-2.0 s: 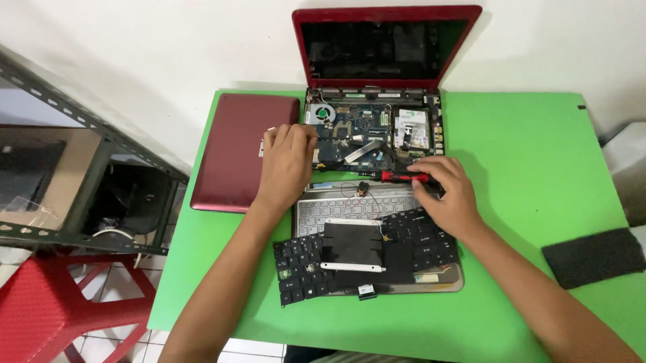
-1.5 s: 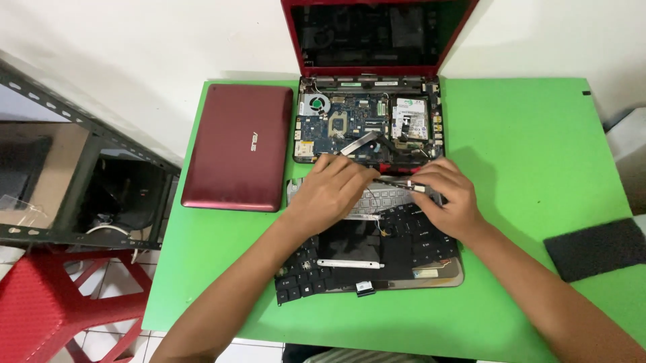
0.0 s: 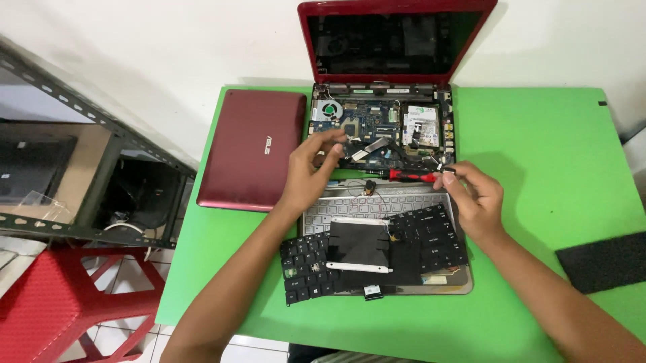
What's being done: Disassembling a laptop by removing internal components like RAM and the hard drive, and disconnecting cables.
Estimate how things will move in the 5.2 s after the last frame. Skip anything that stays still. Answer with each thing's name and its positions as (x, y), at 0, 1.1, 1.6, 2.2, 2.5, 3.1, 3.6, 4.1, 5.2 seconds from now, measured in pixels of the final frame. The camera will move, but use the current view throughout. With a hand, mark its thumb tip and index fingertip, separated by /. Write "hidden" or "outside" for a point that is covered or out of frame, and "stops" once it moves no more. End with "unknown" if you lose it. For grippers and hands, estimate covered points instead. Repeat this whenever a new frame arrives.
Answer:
thin black wire cable: (394, 154) (393, 160) (382, 168) (425, 185) (437, 190) (434, 187) (435, 186) (428, 196) (405, 186)
left hand: (337, 147)/(342, 132) (343, 150)/(346, 147) (336, 144)/(337, 134) (359, 159)/(355, 151) (375, 173)/(373, 166) (377, 180)/(374, 167) (372, 178)/(372, 168) (362, 183)/(359, 182) (346, 194)/(352, 184)
right hand: (446, 175)/(438, 180) (435, 177)/(430, 178) (416, 195)/(418, 193) (383, 185)/(382, 157) (369, 174)/(367, 163) (372, 178)/(373, 169) (373, 177)/(374, 171) (369, 188)/(366, 185) (439, 186)/(436, 178)

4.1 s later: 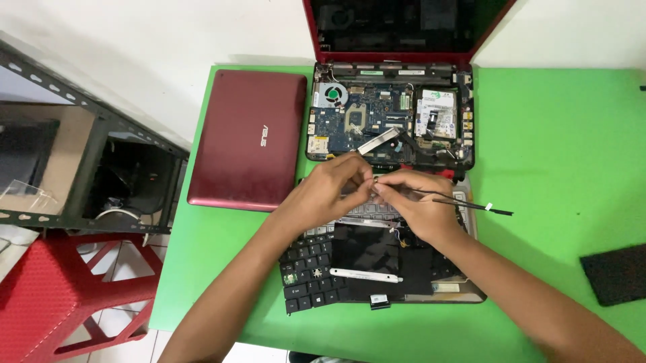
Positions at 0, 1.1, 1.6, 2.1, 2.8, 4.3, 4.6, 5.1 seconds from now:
thin black wire cable: (444, 199) (418, 186) (405, 199) (396, 206) stops
silver and black flat ribbon cable: (380, 140) (380, 140) (379, 140) (373, 138) (357, 111) (402, 163) (404, 165) (397, 169)
left hand: (371, 185)/(368, 183) (352, 197)/(359, 185) (361, 158)/(354, 148) (352, 146)/(353, 148) (328, 123)/(341, 127) (359, 174)/(366, 162) (363, 179)/(370, 162) (366, 182)/(371, 167)
right hand: (378, 188)/(374, 185) (456, 186)/(453, 176) (440, 197)/(439, 189) (427, 203)/(426, 192) (451, 190)/(439, 187) (431, 167)/(419, 163) (431, 168)/(417, 161) (421, 174)/(407, 166)

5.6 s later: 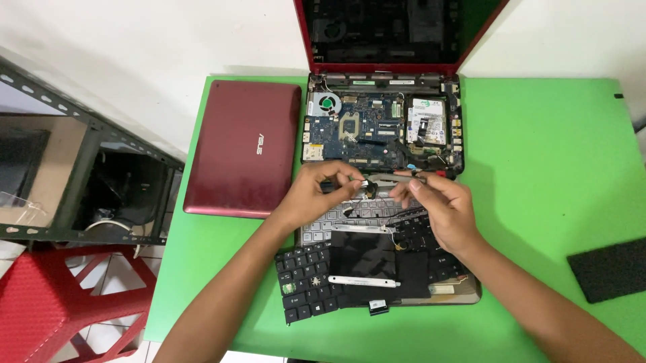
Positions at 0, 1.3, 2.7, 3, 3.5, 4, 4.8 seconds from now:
red and black screwdriver: (416, 173) (416, 173) (487, 180) (420, 215) (445, 186) (450, 193) (508, 193)
silver and black flat ribbon cable: (391, 177) (395, 166) (361, 168) (367, 203) (397, 191) (410, 187) (439, 170)
left hand: (360, 185)/(364, 178) (352, 174)/(357, 156) (319, 147)/(326, 135) (341, 174)/(350, 162) (344, 206)/(368, 210) (365, 237)/(379, 235) (417, 176)/(404, 122)
right hand: (412, 184)/(400, 177) (420, 174)/(406, 167) (502, 144)/(487, 167) (414, 188)/(397, 211) (413, 199)/(397, 170) (424, 182)/(397, 164) (448, 184)/(448, 145)

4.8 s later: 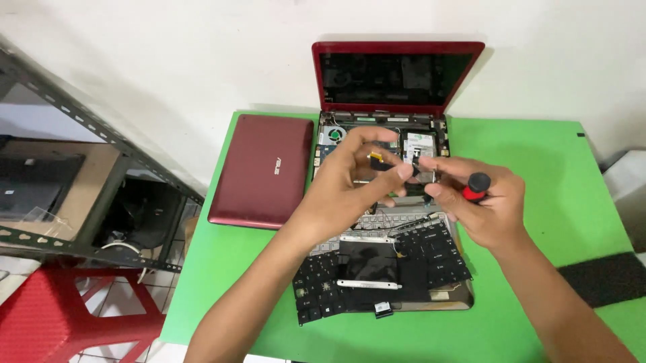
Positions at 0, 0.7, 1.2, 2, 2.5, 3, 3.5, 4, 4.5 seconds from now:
red and black screwdriver: (474, 192) (469, 196) (471, 189) (474, 184) (468, 188) (458, 185) (464, 186) (467, 184) (481, 184)
silver and black flat ribbon cable: (422, 174) (417, 174) (420, 169) (419, 178) (417, 179) (403, 173) (405, 174) stops
left hand: (405, 174)/(395, 140) (393, 168)/(400, 160) (385, 160)/(396, 149) (416, 192)/(418, 156) (415, 190)/(414, 185) (391, 161)/(389, 161) (390, 164)/(391, 162) (391, 171)/(390, 158) (389, 167)/(386, 150)
right hand: (431, 188)/(429, 158) (421, 188)/(425, 172) (428, 181)/(431, 162) (423, 189)/(434, 179) (416, 195)/(425, 189) (415, 193)/(413, 185) (420, 191)/(415, 182) (422, 184)/(423, 174) (431, 173)/(433, 168)

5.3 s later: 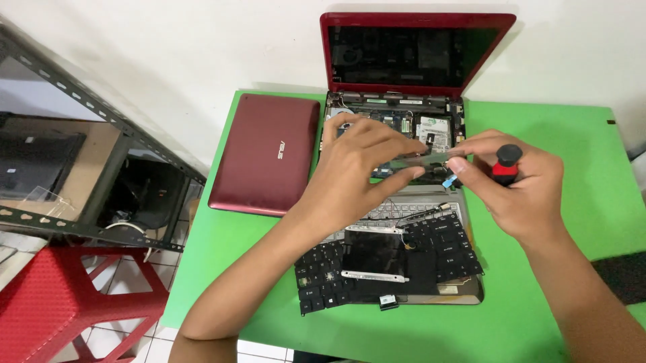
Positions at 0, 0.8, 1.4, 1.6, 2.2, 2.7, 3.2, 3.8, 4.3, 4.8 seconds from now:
red and black screwdriver: (504, 171) (494, 172) (490, 172) (491, 172) (483, 175) (479, 172) (480, 172) (491, 168) (483, 175) (489, 136)
silver and black flat ribbon cable: (427, 159) (430, 151) (419, 157) (416, 154) (428, 156) (426, 158) (431, 158) (419, 154) (407, 162) (403, 191)
left hand: (422, 172)/(425, 151) (417, 158)/(426, 147) (415, 159)/(425, 146) (406, 148)/(422, 145) (424, 163)/(430, 145) (418, 160)/(427, 156) (423, 163)/(433, 152) (423, 160)/(420, 175) (408, 162)/(413, 153) (395, 201)/(398, 186)
right hand: (452, 160)/(455, 156) (444, 170)/(447, 151) (443, 168)/(444, 156) (444, 168)/(442, 163) (438, 169)/(435, 163) (435, 168)/(436, 166) (438, 171)/(440, 166) (456, 160)/(443, 170) (470, 137)/(447, 164) (528, 107)/(484, 127)

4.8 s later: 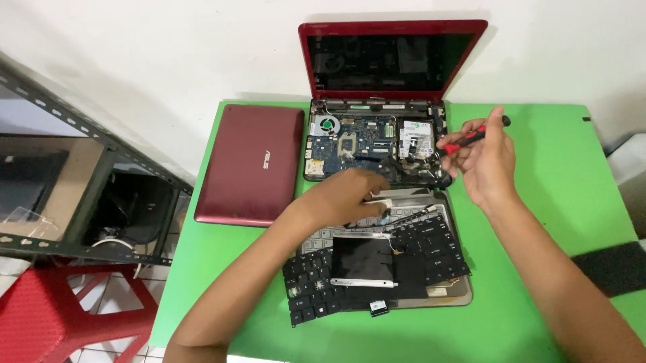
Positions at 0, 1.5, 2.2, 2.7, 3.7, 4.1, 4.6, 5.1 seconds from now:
red and black screwdriver: (468, 139) (479, 133) (469, 167) (460, 199) (481, 201) (475, 201) (454, 218) (449, 229)
silver and black flat ribbon cable: (388, 197) hidden hidden hidden (370, 195) stops
laptop hard drive: (416, 140) (445, 133) (431, 165) (421, 207) (414, 248) (415, 240) (408, 235) (406, 235)
left hand: (380, 208)/(383, 192) (412, 160)/(417, 159) (364, 137)/(368, 133) (369, 196)/(374, 179) (393, 244)/(389, 233) (413, 275)/(414, 229) (405, 265)/(413, 216) (403, 267)/(408, 215)
right hand: (503, 110)/(464, 130) (495, 128)/(482, 130) (471, 146)/(448, 157) (435, 206)/(434, 204) (492, 182)/(457, 195) (466, 200)/(471, 189) (436, 226)/(438, 221) (428, 239)/(431, 231)

